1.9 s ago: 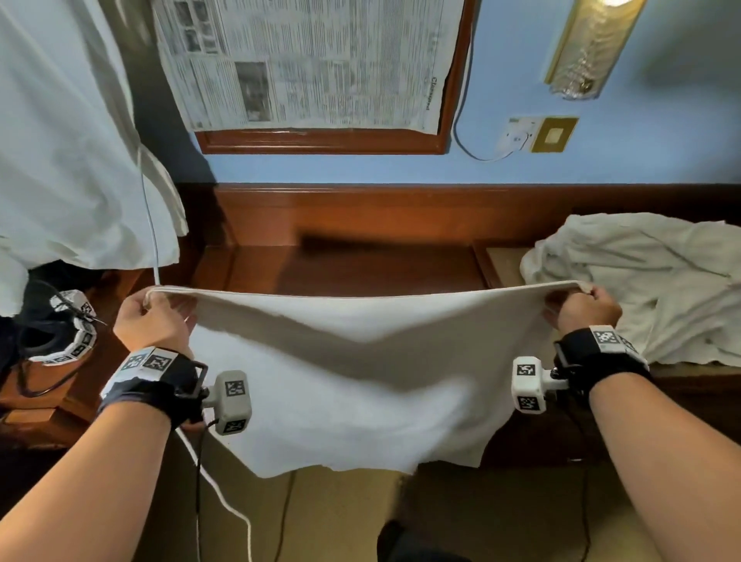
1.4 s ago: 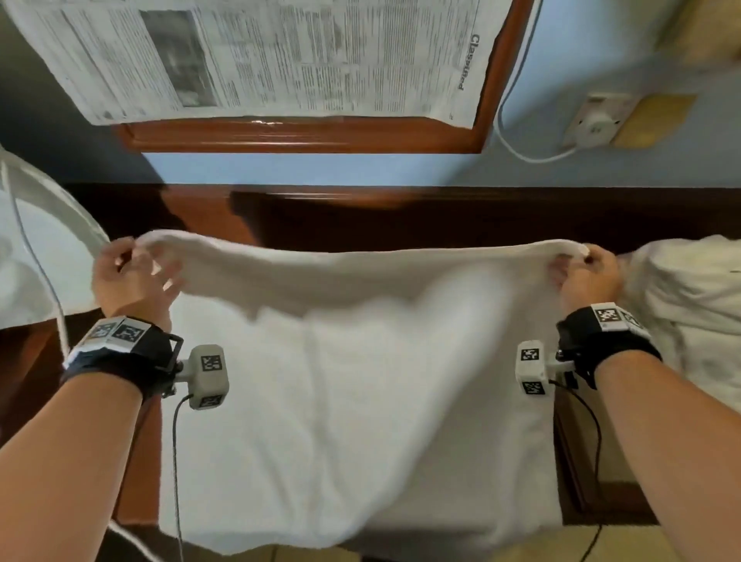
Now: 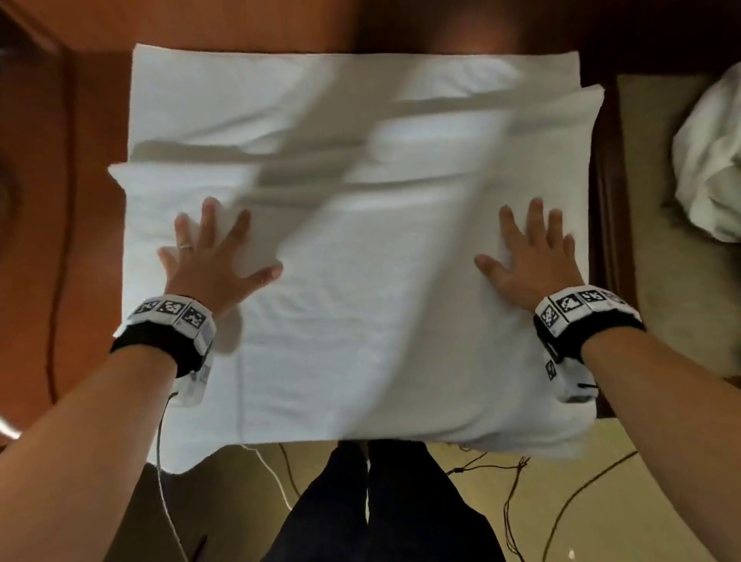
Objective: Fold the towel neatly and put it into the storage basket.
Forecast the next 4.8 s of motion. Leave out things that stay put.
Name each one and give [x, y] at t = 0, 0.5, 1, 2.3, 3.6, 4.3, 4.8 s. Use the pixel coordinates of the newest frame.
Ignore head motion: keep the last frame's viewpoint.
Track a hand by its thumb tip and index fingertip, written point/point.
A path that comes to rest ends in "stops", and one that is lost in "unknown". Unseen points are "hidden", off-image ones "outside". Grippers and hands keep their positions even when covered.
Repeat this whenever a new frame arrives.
white hotel towel with gold lettering: [361, 255] [362, 261] [356, 253] [330, 276] [341, 277] [335, 283] [342, 278]
left hand: [282, 273]/[250, 217] [289, 284]/[261, 224] [284, 328]/[256, 274] [278, 383]/[250, 326] [286, 390]/[259, 327] [280, 401]/[256, 339] [278, 389]/[255, 336]
right hand: [479, 260]/[504, 211] [476, 271]/[499, 220] [469, 323]/[498, 271] [467, 366]/[466, 359] [466, 371]/[480, 338] [562, 396]/[565, 425] [521, 400]/[532, 370]

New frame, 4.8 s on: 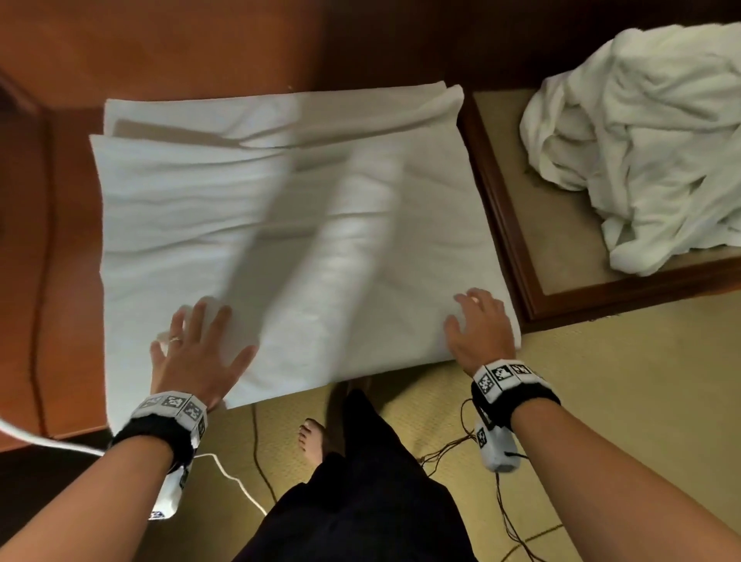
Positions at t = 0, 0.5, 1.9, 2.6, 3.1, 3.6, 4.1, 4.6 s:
white hotel towel with gold lettering: [295, 243] [300, 222] [308, 257] [309, 207] [305, 224] [304, 249] [309, 251] [308, 256]
left hand: [253, 345]/[228, 310] [252, 285]/[224, 245] [120, 402]/[128, 398] [114, 215]/[134, 214] [226, 299]/[199, 267] [284, 336]/[261, 294] [267, 316]/[227, 274] [253, 320]/[226, 277]
right hand: [451, 316]/[457, 296] [395, 256]/[404, 221] [510, 311]/[494, 309] [459, 161]/[449, 166] [399, 258]/[405, 221] [308, 350]/[298, 307] [418, 274]/[428, 239] [394, 292]/[395, 253]

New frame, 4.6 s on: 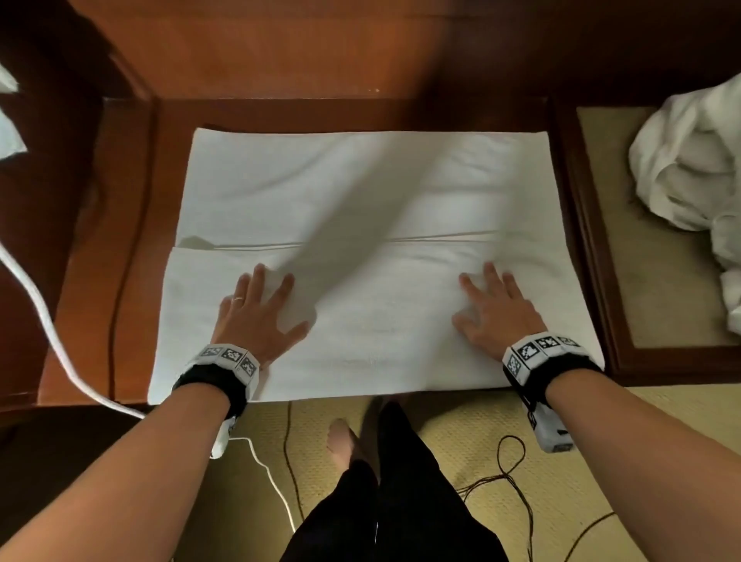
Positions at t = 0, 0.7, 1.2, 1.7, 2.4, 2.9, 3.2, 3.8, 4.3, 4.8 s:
white hotel towel with gold lettering: [370, 264] [384, 282] [385, 285] [378, 297] [374, 335] [378, 338] [377, 322] [371, 255] [377, 255] [369, 257]
left hand: [309, 323]/[289, 275] [292, 197]/[282, 173] [297, 189]/[293, 179] [286, 199]/[282, 195] [257, 338]/[270, 310] [256, 430]/[261, 379] [294, 370]/[284, 319] [278, 324]/[287, 274] [196, 307]/[223, 264] [324, 293]/[313, 252]
right hand: [457, 316]/[463, 274] [487, 194]/[480, 190] [483, 182]/[481, 168] [489, 202]/[492, 204] [510, 303]/[516, 293] [545, 398]/[536, 363] [535, 362]/[516, 307] [542, 311]/[522, 267] [469, 326]/[441, 297] [414, 291]/[412, 262]

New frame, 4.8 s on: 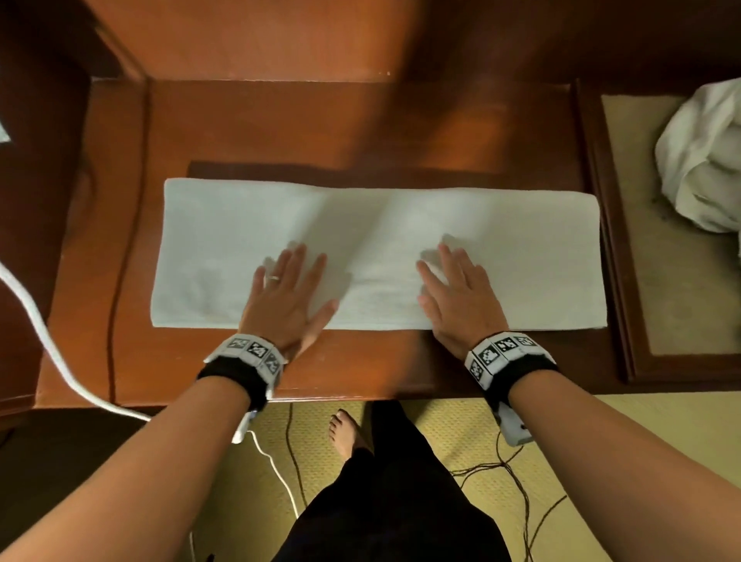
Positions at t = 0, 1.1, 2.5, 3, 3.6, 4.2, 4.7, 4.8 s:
white hotel towel with gold lettering: [380, 257] [374, 246] [473, 225] [463, 241] [465, 260] [462, 257] [492, 261] [522, 266]
left hand: [334, 298]/[321, 253] [353, 266]/[321, 234] [407, 272]/[433, 234] [376, 299]/[390, 294] [416, 317]/[399, 287] [427, 289]/[406, 278] [457, 273]/[448, 245] [482, 274]/[473, 243]
right hand: [427, 295]/[425, 263] [569, 254]/[575, 248] [507, 285]/[496, 251] [500, 355]/[503, 334] [498, 353]/[501, 356] [483, 300]/[510, 301] [523, 288]/[546, 283] [559, 295]/[583, 292]

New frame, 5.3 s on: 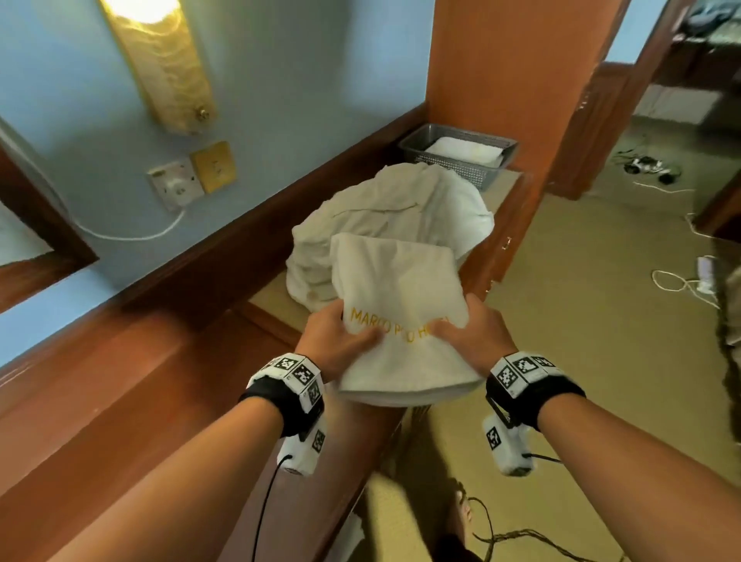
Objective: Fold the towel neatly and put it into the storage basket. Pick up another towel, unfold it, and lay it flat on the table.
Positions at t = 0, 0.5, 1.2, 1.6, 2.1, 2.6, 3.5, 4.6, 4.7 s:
white hotel towel with gold lettering: [402, 319] [542, 219] [527, 138] [494, 124] [464, 136] [463, 150] [457, 144] stops
left hand: [380, 332]/[370, 317] [537, 217]/[518, 215] [521, 133]/[509, 141] [498, 121]/[487, 128] [468, 136]/[462, 138] [468, 155]/[463, 159] [466, 136]/[455, 140] [393, 148]/[393, 154] [388, 139]/[388, 141]
right hand: [429, 323]/[449, 313] [572, 216]/[587, 210] [546, 130]/[554, 127] [511, 112]/[517, 108] [477, 123]/[481, 118] [480, 138]/[481, 136] [472, 140]/[468, 142] [394, 154]/[397, 159] [392, 147]/[398, 152]

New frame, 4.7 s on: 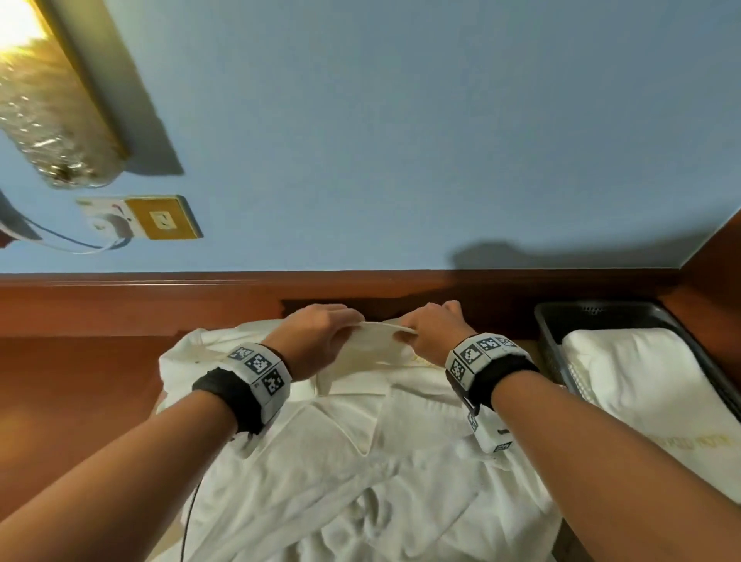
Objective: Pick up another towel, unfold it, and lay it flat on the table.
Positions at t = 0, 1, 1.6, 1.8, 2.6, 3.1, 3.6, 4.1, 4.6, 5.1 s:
white hotel towel with gold lettering: [359, 417] [25, 431] outside outside outside outside outside outside hidden outside
left hand: [351, 328]/[360, 329] outside outside outside outside outside outside unknown
right hand: [399, 332]/[402, 348] [209, 270]/[211, 292] outside outside outside outside outside outside unknown

